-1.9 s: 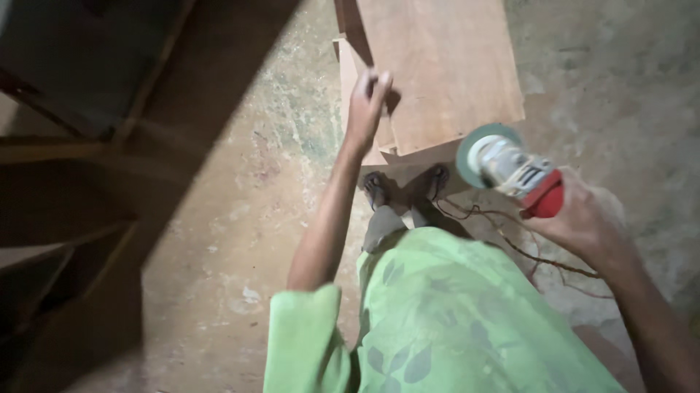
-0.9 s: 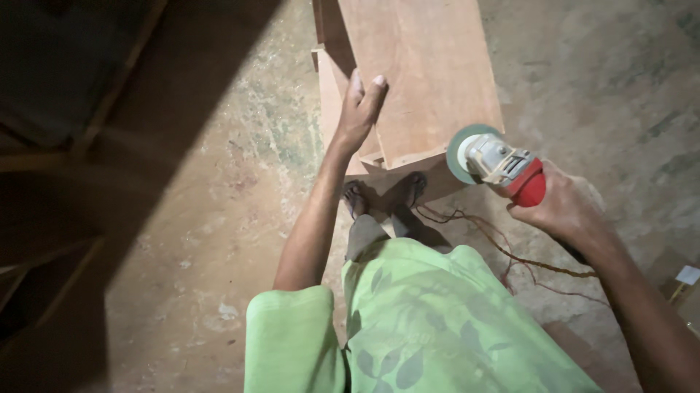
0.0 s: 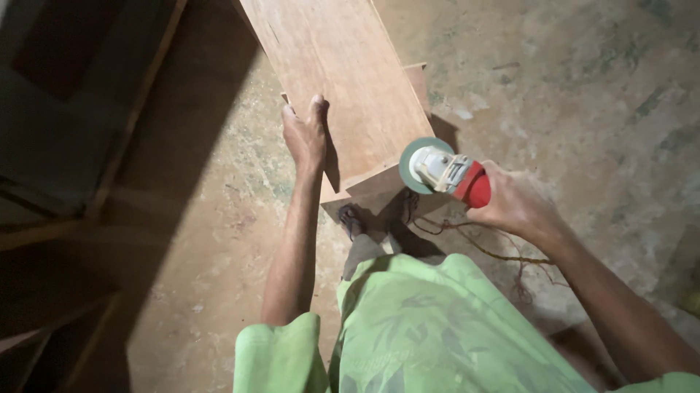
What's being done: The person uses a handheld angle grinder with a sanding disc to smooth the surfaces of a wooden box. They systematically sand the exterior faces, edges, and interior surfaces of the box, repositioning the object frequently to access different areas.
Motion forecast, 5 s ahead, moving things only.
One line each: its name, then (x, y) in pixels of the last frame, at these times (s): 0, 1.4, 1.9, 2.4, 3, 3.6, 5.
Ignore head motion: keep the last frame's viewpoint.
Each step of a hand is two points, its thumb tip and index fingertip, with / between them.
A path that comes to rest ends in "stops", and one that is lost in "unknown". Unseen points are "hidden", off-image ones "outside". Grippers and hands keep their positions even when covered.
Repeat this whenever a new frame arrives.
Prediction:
red angle grinder with sanding disc: (457, 177) (504, 196) (363, 227) (411, 193) (403, 193) (468, 151) (477, 179)
plywood drawer box: (334, 76) (377, 111) (364, 109) (349, 108) (351, 111) (349, 124) (345, 125)
left hand: (318, 98)/(304, 101) (302, 86)/(291, 92) unknown
right hand: (474, 211)/(485, 175) (494, 231)/(523, 198) (384, 255)/(382, 214) (420, 231)/(430, 189) (416, 224)/(423, 185) (473, 189)/(493, 151) (465, 216)/(491, 180)

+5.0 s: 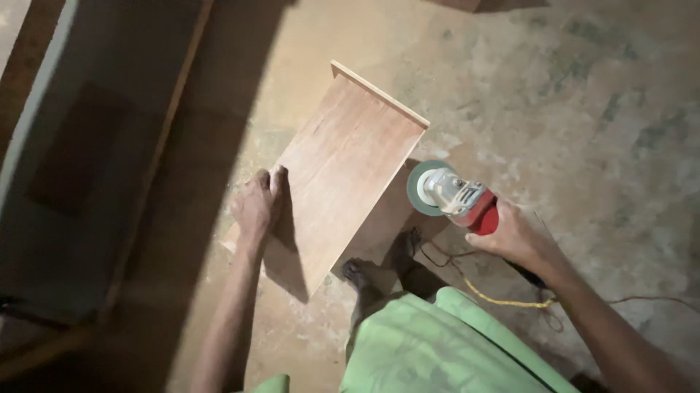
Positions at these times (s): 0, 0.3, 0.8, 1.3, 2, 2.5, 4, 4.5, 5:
red angle grinder with sanding disc: (468, 203) (459, 192) (450, 186) (447, 188) (444, 189) (442, 190) (507, 159) (568, 195) (558, 204)
plywood drawer box: (339, 180) (336, 189) (339, 206) (337, 209) (335, 212) (335, 213) (324, 193) (325, 184) (339, 187)
left hand: (280, 172)/(271, 180) (283, 177)/(277, 188) (283, 190)/(279, 206) (281, 195)/(278, 210) (278, 196)/(275, 210) (278, 196)/(274, 210) (281, 148)/(267, 140) (324, 68)/(295, 78) (424, 135)/(366, 120)
right hand: (467, 240)/(481, 200) (465, 218)/(476, 187) (462, 210)/(473, 185) (461, 212)/(470, 188) (459, 211)/(467, 184) (459, 213)/(466, 187) (498, 194)/(514, 167) (547, 223)/(568, 203) (541, 230)/(557, 214)

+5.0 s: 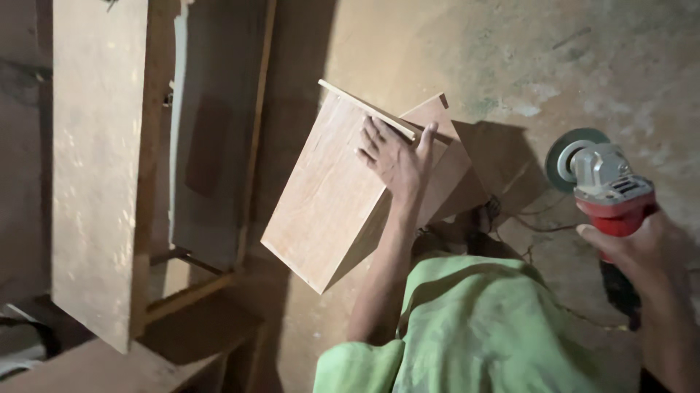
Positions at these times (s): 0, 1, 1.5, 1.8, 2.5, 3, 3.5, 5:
red angle grinder with sanding disc: (612, 196) outside outside (663, 222) (461, 265) (426, 294) (443, 267) (439, 246)
plywood drawer box: (350, 188) (395, 172) (397, 168) (384, 174) (399, 193) (392, 202) (392, 198) (384, 193)
left hand: (435, 127)/(371, 118) (458, 115)/(457, 113) (519, 122)/(512, 116) (434, 158)/(425, 139) (370, 239)/(345, 231) (374, 239)/(350, 236) (375, 237)/(350, 236) (356, 253)/(340, 245)
right hand: (583, 229)/(612, 208) (668, 238)/(694, 211) outside (636, 254)/(663, 225) (476, 285)/(466, 252) (442, 306)/(429, 282) (457, 290)/(448, 257) (453, 264)/(448, 236)

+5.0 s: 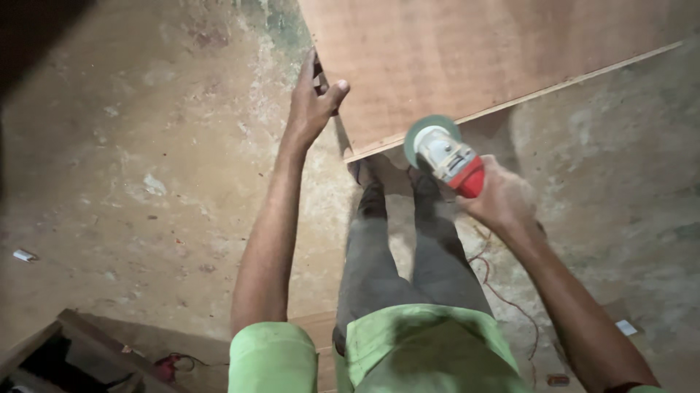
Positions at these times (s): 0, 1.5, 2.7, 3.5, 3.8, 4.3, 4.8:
red angle grinder with sanding disc: (457, 166) (530, 145) (614, 124) (634, 173) (593, 234) (591, 245) (586, 274)
plywood drawer box: (470, 49) outside outside outside outside (456, 26) outside
left hand: (344, 85)/(318, 46) (481, 7)/outside (476, 11)/outside (552, 34)/outside (585, 64)/(580, 52) (475, 191)/(481, 178) (519, 123)/(523, 110)
right hand: (457, 196)/(479, 167) (531, 172)/(554, 143) (608, 151)/(635, 132) (612, 192)/(635, 186) (571, 244)/(593, 237) (569, 252)/(585, 257) (554, 277)/(571, 285)

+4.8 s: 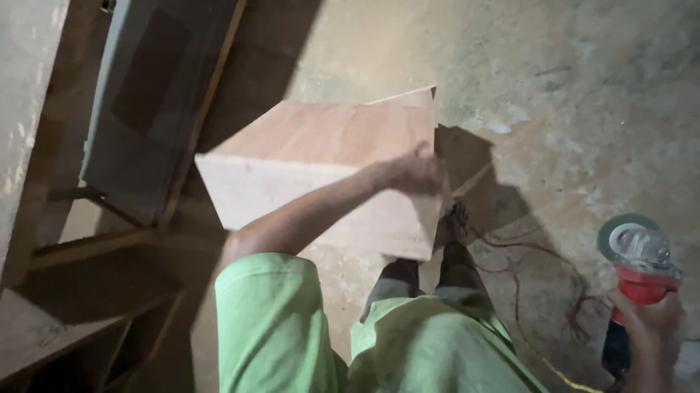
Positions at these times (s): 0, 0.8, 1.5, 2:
red angle grinder with sanding disc: (645, 274) (612, 273) (635, 230) (618, 237)
plywood drawer box: (328, 175) (302, 116) (327, 106) (349, 149)
left hand: (437, 192)/(438, 183) (338, 132)/(305, 115) (316, 120)/(318, 120) (387, 183)/(384, 171)
right hand: (610, 291)/(648, 293) (578, 289)/(617, 287) (596, 252)/(628, 247) (586, 256)/(611, 249)

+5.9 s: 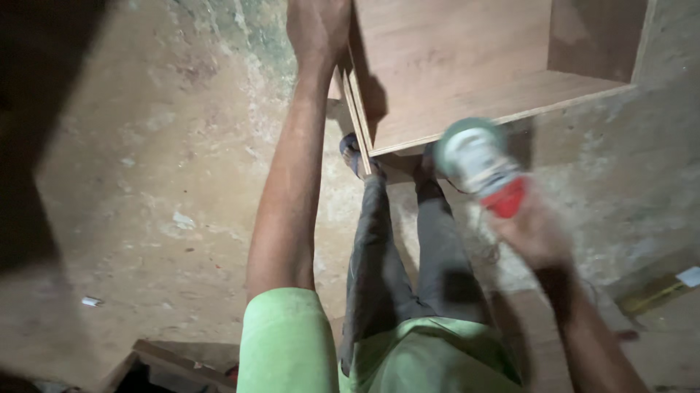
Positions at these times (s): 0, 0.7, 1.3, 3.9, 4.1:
red angle grinder with sanding disc: (495, 186) (554, 176) (543, 162) (482, 163) (513, 169)
plywood drawer box: (481, 55) (480, 41) (445, 8) hidden (527, 35)
right hand: (484, 211)/(518, 181) (540, 205)/(576, 177) (549, 188)/(573, 161) (470, 170)/(502, 144) (496, 176)/(521, 156)

